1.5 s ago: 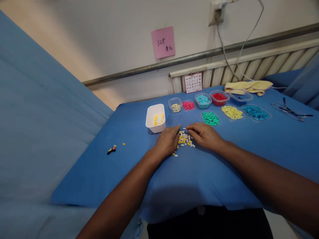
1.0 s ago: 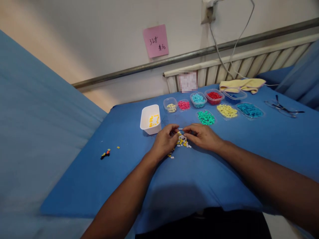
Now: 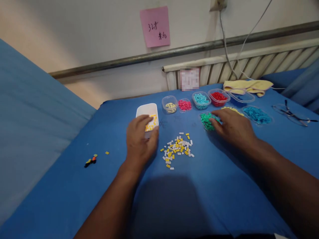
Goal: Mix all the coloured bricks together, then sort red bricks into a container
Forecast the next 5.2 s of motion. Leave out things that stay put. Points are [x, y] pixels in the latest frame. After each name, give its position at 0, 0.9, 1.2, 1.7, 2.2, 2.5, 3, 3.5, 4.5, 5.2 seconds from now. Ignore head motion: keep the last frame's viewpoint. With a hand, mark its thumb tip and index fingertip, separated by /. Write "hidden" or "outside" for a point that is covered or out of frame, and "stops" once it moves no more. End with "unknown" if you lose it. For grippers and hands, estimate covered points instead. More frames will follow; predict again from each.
white plastic tub: [148, 116] [161, 122] [163, 122] [165, 123] [167, 123] [168, 124] [168, 123] [168, 124] [165, 122] [165, 122]
clear container for green bricks: [208, 121] [206, 121] [205, 121] [203, 121] [193, 113] [171, 110] [162, 120] [163, 123] [137, 127] [135, 127]
left hand: [156, 128]/[154, 120] [153, 130]/[147, 120] [155, 131]/[148, 119] [157, 132]/[151, 120] [157, 131]/[153, 121] [157, 129]/[154, 121] [160, 130]/[156, 121] [159, 130]/[155, 121] [129, 125]/[123, 120] [131, 130]/[128, 120]
right hand: [211, 122]/[211, 119] [203, 130]/[214, 118] [204, 129]/[214, 113] [206, 123]/[210, 118] [197, 114]/[203, 113] [176, 112]/[179, 110] [170, 117]/[170, 117] [173, 126]/[175, 126] [233, 119]/[240, 115] [226, 121]/[241, 119]

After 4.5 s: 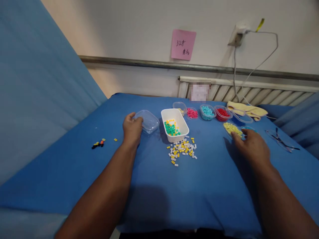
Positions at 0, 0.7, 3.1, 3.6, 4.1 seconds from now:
clear container for yellow bricks: [233, 130] [232, 129] hidden [146, 118] hidden
right hand: [234, 132]/[240, 130] [227, 133]/[239, 135] [155, 122]/[160, 109] [244, 134]/[263, 135] [240, 137]/[258, 133]

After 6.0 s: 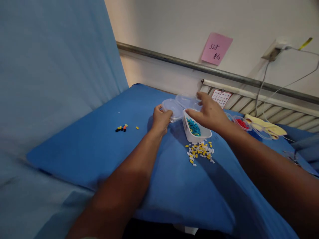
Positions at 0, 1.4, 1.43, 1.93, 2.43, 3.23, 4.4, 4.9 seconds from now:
clear container for teal bricks: [188, 103] [161, 112] stops
clear container for light blue bricks: [229, 118] [227, 117] [227, 117] [228, 117] [229, 119] [219, 110] [240, 114] [240, 115]
clear container for red bricks: [242, 124] [242, 124] [242, 124] [242, 124] [242, 124] [242, 124] [242, 124] [237, 119]

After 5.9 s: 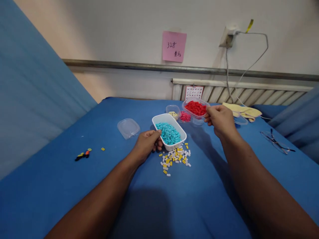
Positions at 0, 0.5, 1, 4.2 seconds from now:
white plastic tub: [169, 131] [170, 132] [169, 132] [163, 128]
clear container for red bricks: [196, 108] [174, 118] [172, 120] [214, 115]
clear container for dark blue bricks: [240, 121] [240, 121] [240, 121] [234, 106]
right hand: [206, 108]/[208, 113] [182, 120]/[187, 121] [179, 123]/[183, 124] [242, 108]/[241, 112]

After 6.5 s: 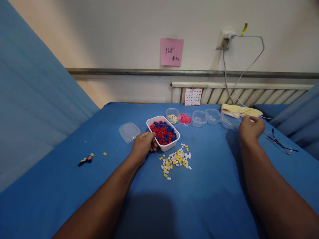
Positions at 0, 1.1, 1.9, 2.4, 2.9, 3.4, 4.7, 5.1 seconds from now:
clear container for pink bricks: [185, 119] [184, 121] [188, 131] [187, 122] [168, 121] [160, 122] [186, 125] [183, 124]
left hand: [155, 135]/[155, 141] [157, 136]/[157, 142] [157, 136]/[157, 142] [158, 136]/[158, 143] [161, 137]/[161, 145] [158, 133]/[157, 143] stops
right hand: [242, 113]/[240, 113] [186, 133]/[185, 126] [189, 137]/[196, 126] [188, 129]/[195, 115] [178, 129]/[175, 112] [177, 128]/[165, 115] [191, 132]/[191, 124] [190, 126]/[188, 125]

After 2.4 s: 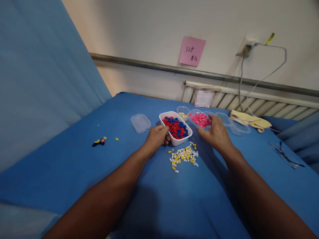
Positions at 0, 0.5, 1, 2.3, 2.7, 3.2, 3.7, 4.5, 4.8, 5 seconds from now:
clear container for pink bricks: [199, 119] [184, 115] [179, 115] [196, 123] [193, 121] hidden hidden hidden hidden hidden
clear container for cream bricks: [183, 113] [183, 113] [183, 113] [183, 113] [183, 113] [182, 113] [189, 116] [176, 117] [189, 110] [184, 111]
left hand: [169, 129]/[168, 135] [171, 131]/[171, 138] [170, 126]/[167, 136] [171, 127]/[168, 135] [170, 127]/[168, 135] [171, 126]/[169, 137] [168, 129]/[167, 135] [170, 128]/[170, 137] [164, 128]/[163, 134] [162, 127]/[159, 133]
right hand: [198, 127]/[206, 115] [189, 125]/[189, 108] [189, 124]/[181, 110] [199, 132]/[199, 123] [199, 125]/[196, 124] [184, 117]/[187, 116] [197, 115]/[200, 119] [186, 126]/[192, 128] [200, 113]/[203, 116] [193, 112]/[192, 116]

